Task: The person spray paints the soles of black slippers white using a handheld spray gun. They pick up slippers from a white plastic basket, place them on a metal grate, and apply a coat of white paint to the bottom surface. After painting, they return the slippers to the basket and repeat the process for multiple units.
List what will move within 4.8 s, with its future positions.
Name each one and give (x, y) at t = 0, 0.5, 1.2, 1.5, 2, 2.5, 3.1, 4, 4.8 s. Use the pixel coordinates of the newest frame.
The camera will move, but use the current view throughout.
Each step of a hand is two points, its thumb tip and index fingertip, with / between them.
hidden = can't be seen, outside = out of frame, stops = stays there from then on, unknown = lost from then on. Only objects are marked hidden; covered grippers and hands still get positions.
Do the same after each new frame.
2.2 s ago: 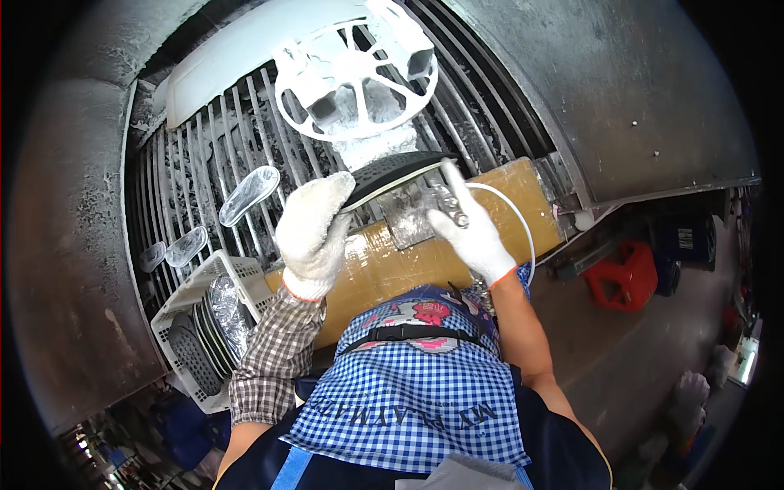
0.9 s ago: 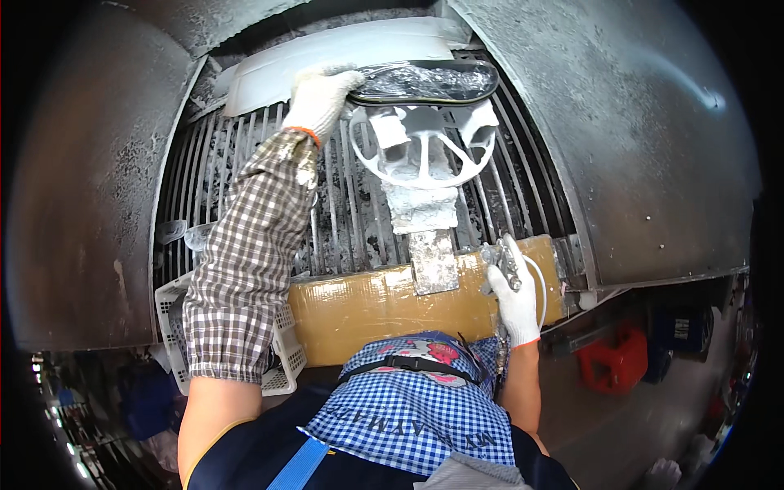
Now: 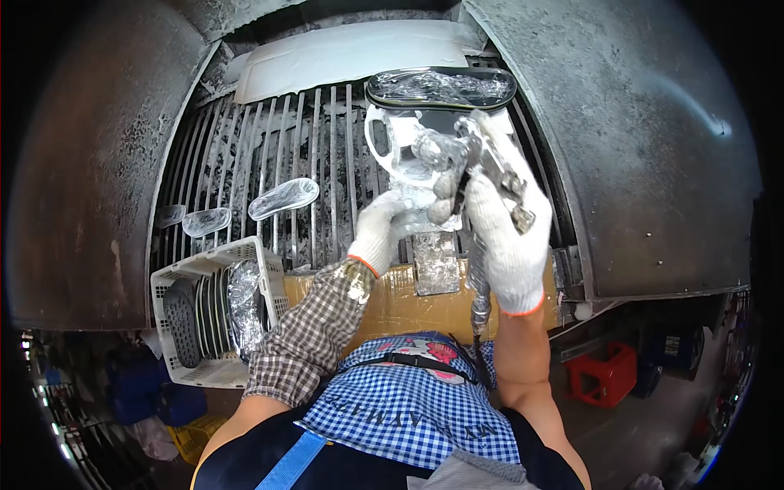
black slipper sole with plastic film: (440, 88) (442, 88) (445, 89) (446, 90) (450, 90) (452, 90) (458, 91) (453, 91) (443, 90)
metal spray gun: (478, 165) (499, 158) (541, 168) (557, 170) (576, 173) (594, 175) (600, 199) (576, 210) (545, 171)
left hand: (402, 200)/(408, 190) (421, 201)/(431, 188) (420, 199)/(430, 185) (412, 197)/(424, 186) (398, 192)/(408, 181) (376, 183)/(387, 173) (411, 195)/(424, 187) (362, 167)/(373, 162) (342, 143)/(353, 142)
right hand: (468, 183)/(479, 124) (496, 168)/(501, 131) (547, 174)/(549, 141) (562, 176)/(564, 145) (581, 179)/(583, 149) (601, 179)/(602, 151) (605, 208)/(606, 174) (590, 218)/(586, 180) (549, 178)/(547, 145)

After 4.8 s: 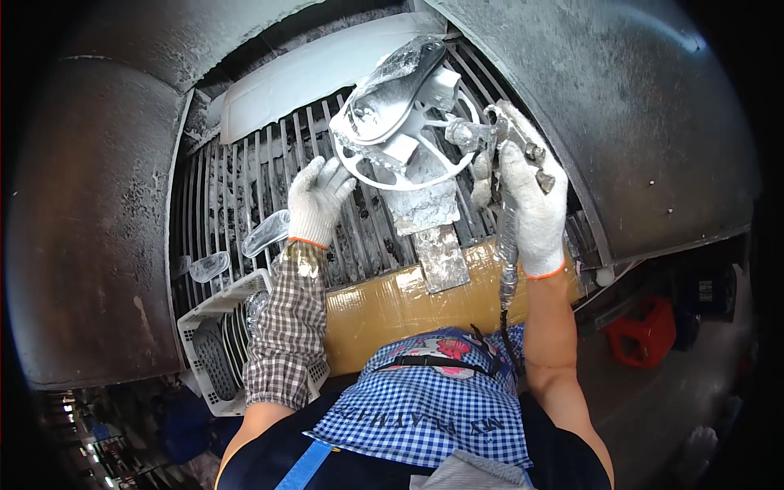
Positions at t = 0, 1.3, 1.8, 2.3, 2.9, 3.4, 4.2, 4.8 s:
metal spray gun: (500, 141) (491, 131) (500, 134) (549, 140) (562, 171) (551, 192) (490, 168) (529, 162)
left hand: (314, 165)/(325, 161) (374, 197)/(391, 185) (369, 197)/(388, 182) (351, 195)/(370, 181) (386, 197)/(399, 183) (361, 195)/(379, 180) (356, 199)/(367, 193) (359, 193)/(376, 176)
right hand: (503, 147)/(498, 114) (482, 141)/(491, 105) (496, 145)/(499, 108) (542, 147)/(551, 114) (569, 184)/(573, 143) (569, 207)/(569, 157) (495, 182)/(494, 140) (534, 169)/(534, 132)

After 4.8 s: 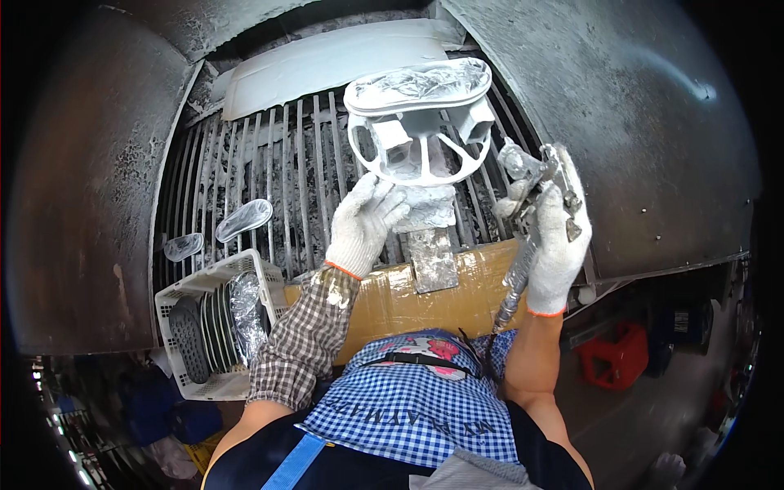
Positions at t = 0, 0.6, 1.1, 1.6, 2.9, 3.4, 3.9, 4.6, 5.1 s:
black slipper sole with plastic film: (418, 86) (418, 85) (415, 86) (332, 103) (324, 231) (308, 196) stops
black slipper sole with plastic film: hidden hidden hidden (242, 322) (242, 322) (242, 322) (242, 322) (258, 318) (175, 234)
metal spray gun: (543, 178) (545, 216) (530, 233) (529, 236) (497, 240) (495, 240) (488, 242) (485, 248) (492, 250)
left hand: (365, 185)/(383, 171) (385, 169)/(394, 157) (430, 84)/(435, 79) (373, 124)/(364, 99) (335, 230)/(336, 227) (339, 208)/(344, 214) (265, 269)/(259, 261) (255, 284)/(241, 271) (144, 255)/(126, 227)
right hand: (549, 185)/(550, 151) (550, 222)/(554, 190) (536, 242)/(538, 209) (529, 243)/(532, 211) (500, 246)/(499, 216) (499, 246)/(501, 218) (490, 248)/(488, 222) (485, 254)/(487, 228) (490, 253)/(496, 228)

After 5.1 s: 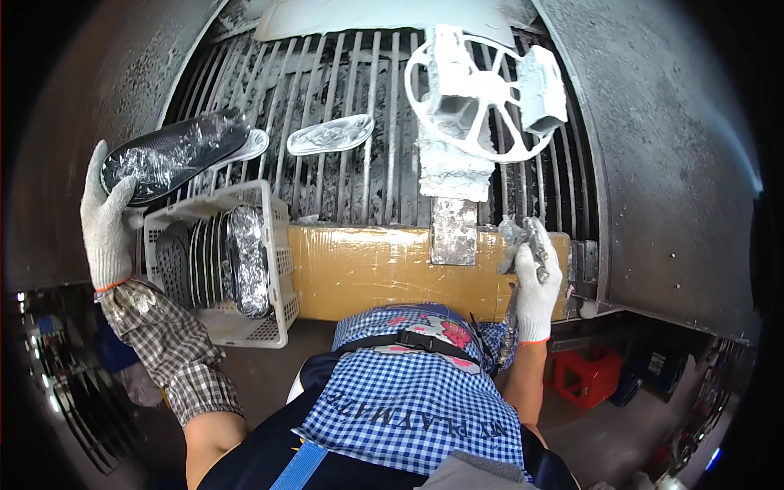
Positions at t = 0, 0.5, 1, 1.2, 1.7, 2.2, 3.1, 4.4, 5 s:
black slipper sole with plastic film: (175, 156) (472, 25) (530, 41) (524, 43) (513, 41) (517, 41) (514, 38) (533, 46) (534, 51)
metal spray gun: (524, 244) (535, 253) (543, 259) (544, 258) (544, 255) (558, 165) (573, 140) (617, 174) (632, 193)
left hand: (135, 178)/(119, 143) (360, 15)/outside (444, 10)/outside (438, 11)/(433, 2) (421, 14)/(415, 9) (426, 137)/(431, 124) (452, 157)/(466, 145) (444, 152)/(459, 141) (417, 135)/(433, 122)
right hand: (524, 247)/(533, 221) (530, 258)/(542, 233) (535, 263)/(547, 238) (537, 262)/(549, 237) (539, 260)/(552, 233) (556, 190)/(567, 134) (575, 159)/(581, 121) (622, 185)/(628, 152) (638, 204)/(644, 173)

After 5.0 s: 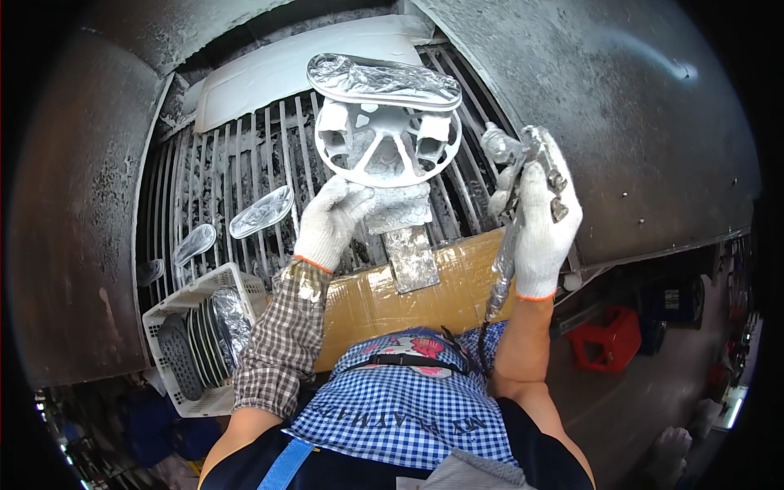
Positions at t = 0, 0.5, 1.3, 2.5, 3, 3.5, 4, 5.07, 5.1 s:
black slipper sole with plastic film: (383, 82) (388, 82) (393, 83) (393, 85) (393, 82) (391, 81) (396, 82) (400, 87) (401, 87)
metal spray gun: (526, 157) (535, 171) (518, 173) (480, 147) (517, 132) (470, 127) (492, 141) (544, 163) (548, 164)
left hand: (340, 186)/(353, 170) (322, 182)/(330, 172) (340, 193)/(357, 170) (296, 168)/(306, 159) (337, 192)/(355, 176) (347, 191)/(363, 174) (335, 187)/(353, 170) (300, 170)/(312, 158) (300, 170)/(311, 158)
right hand: (532, 163)/(535, 133) (540, 182)/(540, 149) (528, 183)/(524, 149) (481, 155)/(482, 123) (520, 132)/(523, 108) (465, 138)/(467, 110) (494, 149)/(495, 118) (550, 173)/(549, 141) (554, 172)/(553, 141)

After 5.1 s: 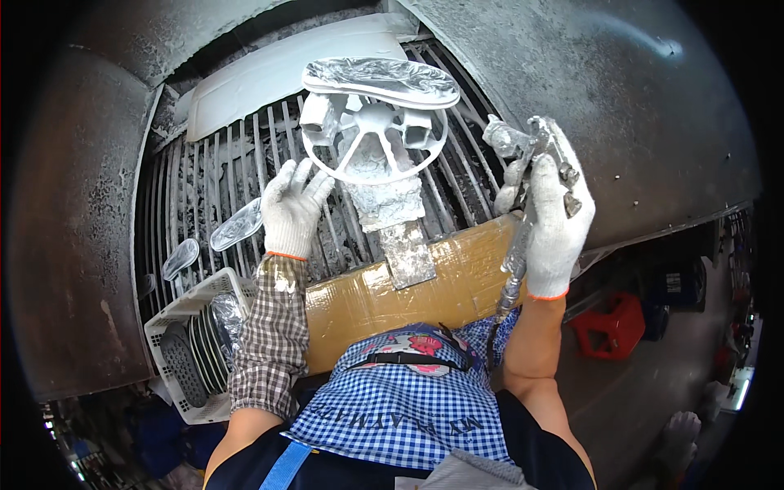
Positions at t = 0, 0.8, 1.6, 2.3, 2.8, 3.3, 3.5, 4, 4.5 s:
black slipper sole with plastic film: (381, 82) (380, 87) (368, 88) (358, 85) (360, 82) (356, 81) (356, 81) (355, 82) (232, 159)
metal spray gun: (534, 149) (538, 166) (485, 153) (484, 141) (452, 162) (469, 210) (474, 224) (465, 239) (453, 241)
left hand: (285, 173)/(297, 160) (317, 184)/(332, 171) (296, 179)/(304, 173) (338, 195)/(353, 179) (329, 188)/(343, 170) (371, 157)/(380, 143) (384, 106)/(390, 104) (401, 83)/(387, 71) (242, 167)/(240, 153)
right hand: (540, 158)/(539, 125) (548, 177)/(541, 141) (498, 157)/(488, 124) (493, 146)/(491, 113) (465, 178)/(466, 132) (451, 235)/(470, 184) (456, 244)/(474, 197) (453, 251)/(468, 210) (445, 255)/(455, 218)

